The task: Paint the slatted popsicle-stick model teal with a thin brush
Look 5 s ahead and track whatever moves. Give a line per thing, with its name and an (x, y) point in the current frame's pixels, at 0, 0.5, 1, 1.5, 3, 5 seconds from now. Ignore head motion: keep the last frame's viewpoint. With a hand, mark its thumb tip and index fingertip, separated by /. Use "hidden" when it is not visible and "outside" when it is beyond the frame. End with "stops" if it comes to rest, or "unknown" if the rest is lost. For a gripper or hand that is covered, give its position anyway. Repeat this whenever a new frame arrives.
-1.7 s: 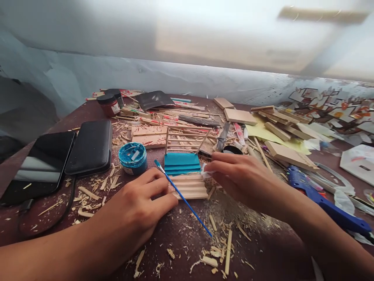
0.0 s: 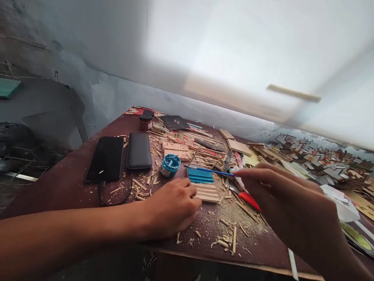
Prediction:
thin blue paintbrush: (221, 173) (188, 154) (195, 148) (251, 161) (247, 172) (254, 170)
right hand: (242, 178)/(233, 179) (188, 150)/(183, 152) (188, 145)/(191, 157) (251, 150)/(245, 161) (229, 169)/(231, 168) (238, 168)/(238, 171)

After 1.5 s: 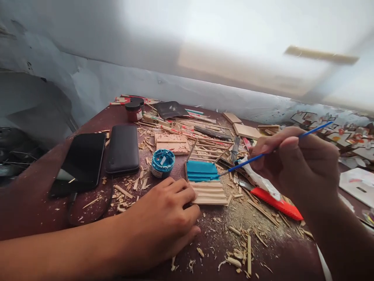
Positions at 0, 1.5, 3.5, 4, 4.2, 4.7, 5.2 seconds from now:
thin blue paintbrush: (272, 151) (259, 161) (270, 159) (274, 158) (272, 159) (265, 169) (257, 173)
left hand: (199, 228)/(193, 219) (189, 217)/(199, 214) unknown
right hand: (280, 136)/(266, 153) (239, 163)/(243, 161) (251, 160)/(252, 165) (254, 159)/(257, 165) (252, 161)/(254, 166) (244, 168)/(248, 174) (240, 171)/(244, 176)

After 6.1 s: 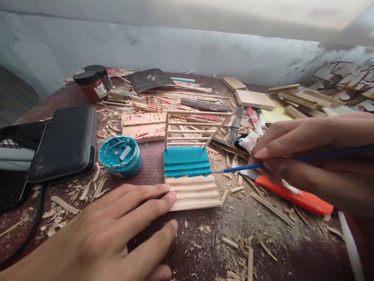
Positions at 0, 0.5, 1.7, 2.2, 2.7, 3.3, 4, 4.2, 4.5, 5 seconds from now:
thin blue paintbrush: (298, 158) (301, 159) (285, 172) (245, 178) (268, 176) (276, 180) (294, 160) (290, 159) (281, 162) (256, 160)
left hand: (170, 247)/(171, 229) (173, 250)/(175, 229) (168, 254)/(171, 227) (169, 250)/(170, 227) (171, 251)/(172, 225) (171, 250)/(174, 227) (169, 249)/(171, 229) (169, 254)/(171, 228) (172, 252)/(172, 226) (173, 255)/(173, 227)
right hand: (260, 148)/(268, 163) (258, 155)/(260, 175) (226, 164)/(230, 181) (217, 171)/(208, 186) (233, 162)/(229, 180) (238, 164)/(237, 184) (249, 153)/(252, 171) (247, 153)/(249, 169) (247, 152)/(248, 169) (240, 151)/(234, 151)

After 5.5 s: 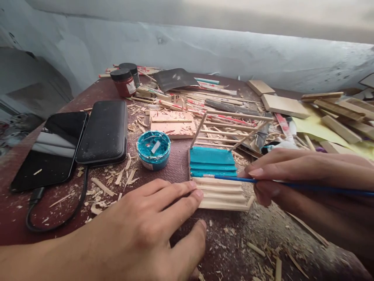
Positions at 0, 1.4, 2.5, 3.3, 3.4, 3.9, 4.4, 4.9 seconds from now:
thin blue paintbrush: (286, 185) (305, 174) (288, 153) (306, 152) (306, 155) (337, 147) (328, 149) (324, 148)
left hand: (190, 224)/(197, 226) (197, 222)/(206, 226) (194, 215)/(204, 222) (189, 216)/(203, 223) (187, 218)/(201, 224) (185, 220)/(204, 223) (184, 226)/(201, 226) (182, 228)/(200, 227)
right hand: (260, 174)/(252, 179) (264, 174)/(266, 165) (254, 161)/(262, 152) (268, 159)/(278, 150) (268, 161)/(275, 155) (286, 154)/(291, 150) (281, 155)/(290, 148) (277, 152)/(290, 147)

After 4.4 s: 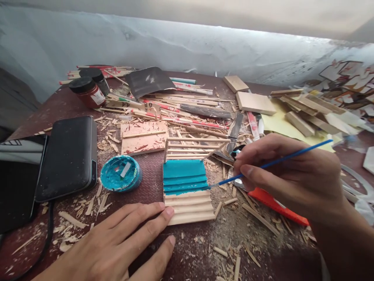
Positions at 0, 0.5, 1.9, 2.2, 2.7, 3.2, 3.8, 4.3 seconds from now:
thin blue paintbrush: (269, 165) (267, 163) (276, 167) (276, 164) (272, 167) (266, 161) (333, 155) hidden
left hand: (153, 246)/(170, 240) (152, 246)/(170, 240) (151, 248)/(169, 243) (152, 249)/(169, 241) (151, 250)/(169, 243) (150, 251)/(171, 243) (163, 270)/(171, 247) outside
right hand: (238, 166)/(240, 166) (235, 163)/(241, 163) (239, 163)/(246, 164) (238, 160)/(242, 163) (234, 164)/(241, 165) (234, 160)/(239, 157) (280, 149)/(297, 153) unknown

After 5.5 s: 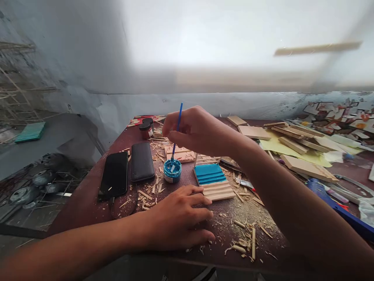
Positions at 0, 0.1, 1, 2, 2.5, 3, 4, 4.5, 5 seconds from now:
thin blue paintbrush: (176, 134) (173, 138) (177, 179) stops
crumpled white tissue: (263, 177) (263, 177) (263, 177) (206, 190) (205, 188) (231, 178) (209, 188) (223, 184) hidden
left hand: (217, 242)/(212, 223) (216, 241)/(212, 222) (211, 241)/(214, 231) (213, 226)/(209, 219) (218, 232)/(208, 218) (221, 240)/(213, 215) (223, 245)/(212, 216) (222, 242)/(214, 215) (223, 240)/(213, 218)
right hand: (169, 136)/(167, 142) (169, 141)/(168, 147) (257, 166)/(254, 160) (213, 194)/(209, 197) (216, 189)/(219, 200) (234, 179)/(234, 189) (215, 189)/(219, 199) (229, 185)/(230, 196) unknown

